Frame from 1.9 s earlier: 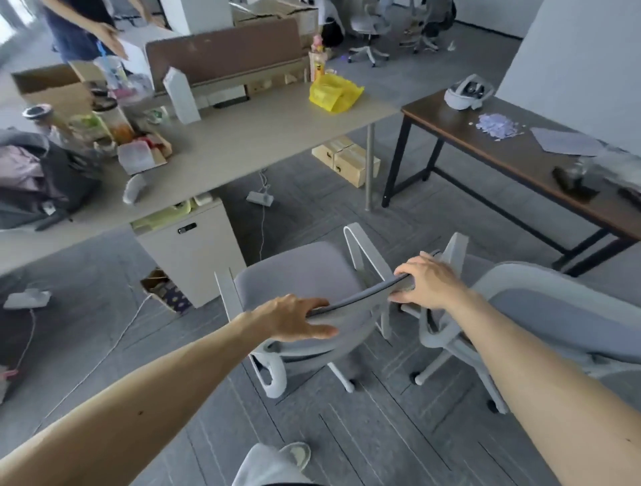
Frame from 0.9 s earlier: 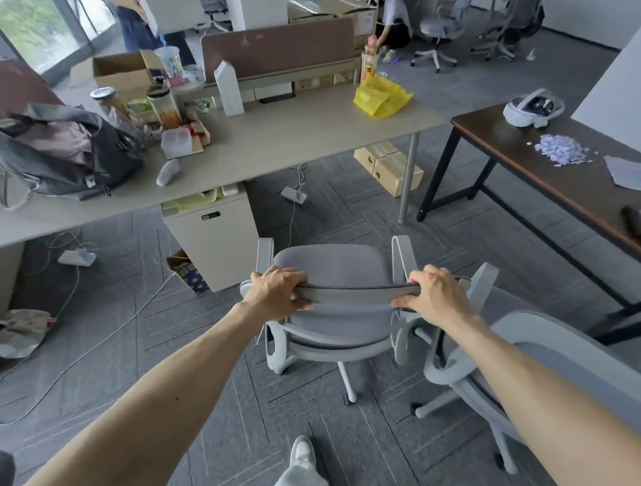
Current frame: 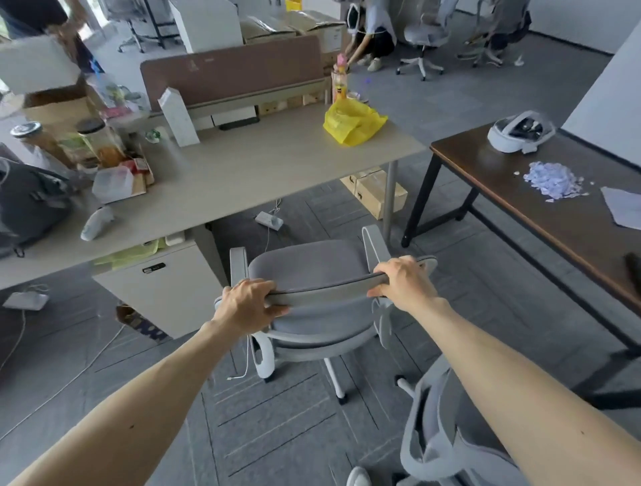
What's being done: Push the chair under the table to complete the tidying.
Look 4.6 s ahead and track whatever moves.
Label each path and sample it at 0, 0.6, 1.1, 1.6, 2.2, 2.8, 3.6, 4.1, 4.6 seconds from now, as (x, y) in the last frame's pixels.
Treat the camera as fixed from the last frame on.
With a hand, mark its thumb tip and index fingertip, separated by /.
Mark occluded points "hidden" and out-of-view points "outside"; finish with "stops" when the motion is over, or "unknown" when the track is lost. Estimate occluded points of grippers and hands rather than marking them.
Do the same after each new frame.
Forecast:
gray office chair with white frame: (319, 299) (292, 265) (280, 254) (276, 245) (273, 238) (284, 235) stops
gray office chair with white frame: (466, 431) (466, 431) (466, 431) (466, 431) (466, 431) (466, 431) (466, 431) outside outside
left hand: (286, 306)/(266, 303) (264, 230)/(249, 228) (250, 200)/(235, 198) (246, 185)/(234, 183) (237, 178)/(223, 175) (298, 163)/(299, 159) (599, 407)/(568, 388) outside outside
right hand: (367, 291)/(375, 272) (326, 212)/(333, 201) (303, 182)/(309, 174) (299, 165)/(302, 156) (290, 162)/(294, 154) (342, 170)/(346, 159) outside outside outside

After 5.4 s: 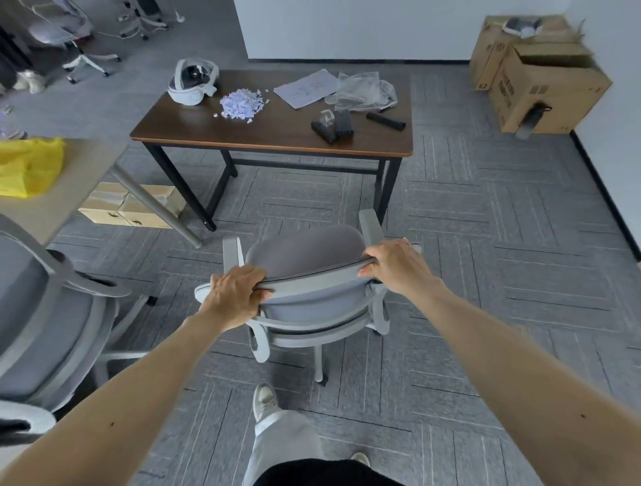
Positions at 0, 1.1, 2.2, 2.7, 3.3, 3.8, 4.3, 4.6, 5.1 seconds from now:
gray office chair with white frame: (311, 286) (194, 184) (198, 113) (180, 109) (164, 118) hidden hidden hidden hidden
left hand: (267, 291)/(259, 288) (174, 178)/(171, 179) (178, 108)/(177, 107) (169, 99)/(173, 100) outside outside unknown
right hand: (359, 271)/(366, 256) (248, 180)/(260, 176) (231, 107)/(244, 108) (214, 97)/(227, 98) (41, 96)/(44, 92) outside unknown

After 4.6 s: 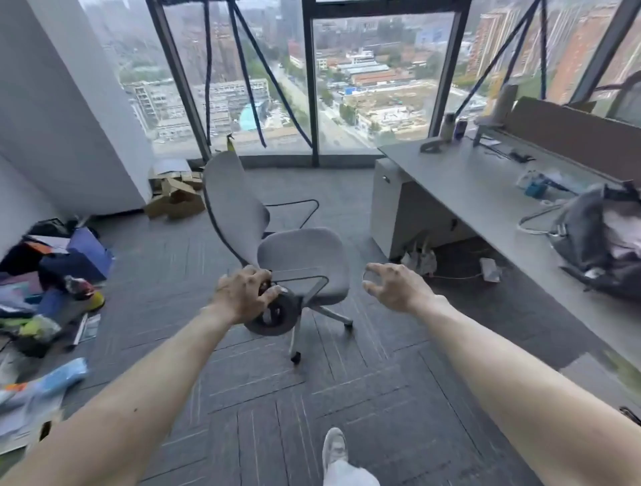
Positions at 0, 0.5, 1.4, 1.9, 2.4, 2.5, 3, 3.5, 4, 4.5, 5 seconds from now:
gray office chair with dark ring cushion: (275, 251) (275, 251) (262, 238) (263, 237) (259, 228) (261, 229) (281, 234) (334, 245) (379, 251) (419, 245) (436, 242)
left hand: (278, 286)/(270, 280) (187, 215)/(181, 214) (190, 165)/(196, 162) (216, 151)/(229, 158) (214, 158)/(223, 157) (216, 158)/(225, 157) (239, 160)/(246, 157) (296, 170)/(299, 165) (352, 172)/(353, 171) (404, 167)/(400, 163) (429, 162)/(422, 162)
right hand: (364, 282)/(367, 267) (243, 200)/(247, 196) (200, 174)/(213, 174) (205, 171)/(218, 173) (199, 167)/(208, 189) (199, 172)/(210, 193) (232, 190)/(235, 198) (299, 204)/(309, 215) (369, 213)/(381, 219) (424, 200)/(441, 209) (459, 197)/(477, 204)

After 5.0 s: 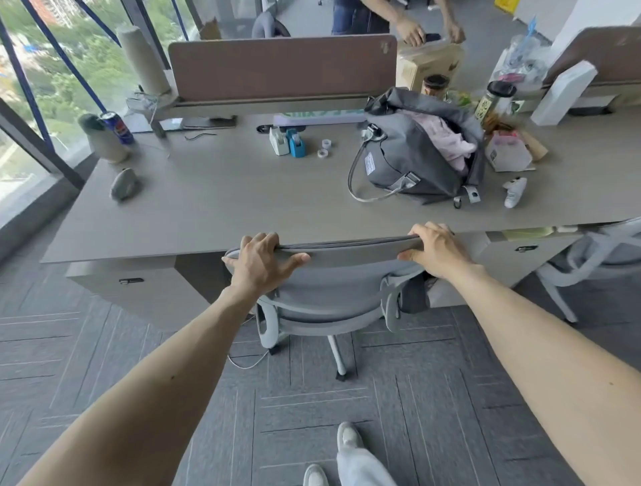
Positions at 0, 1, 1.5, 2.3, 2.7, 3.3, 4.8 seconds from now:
gray office chair with dark ring cushion: (329, 289) (303, 124) stops
left hand: (309, 255)/(275, 258) (286, 239)/(268, 254) (38, 261)/(38, 268) outside outside outside outside
right hand: (395, 257)/(412, 242) (376, 221)/(381, 238) (158, 221)/(180, 212) outside outside outside outside

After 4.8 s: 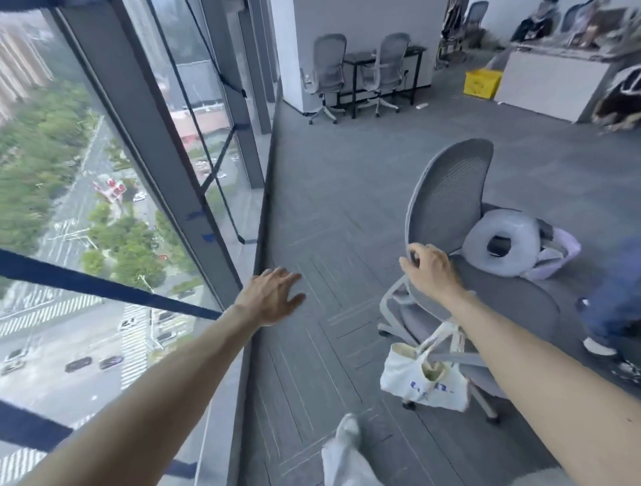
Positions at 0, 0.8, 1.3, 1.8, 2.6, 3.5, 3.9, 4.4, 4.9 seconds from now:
gray mesh office chair with tote bag and cushion: (471, 266) (438, 244) (438, 248) (455, 251) (476, 262) (525, 274) (551, 279) (586, 299) (623, 320)
left hand: (305, 294)/(299, 272) (362, 156)/(367, 149) (426, 145)/(445, 135) (455, 155)/(470, 151) (484, 158)/(503, 161) (548, 164)/(571, 165) (582, 168)/(603, 168) (633, 181)/outside outside
right hand: (402, 259)/(410, 253) (428, 163)/(439, 164) (428, 164)/(438, 160) (434, 159)/(454, 168) (459, 170)/(469, 199) (519, 186)/(528, 203) (550, 189)/(558, 206) (598, 201)/(606, 221) outside

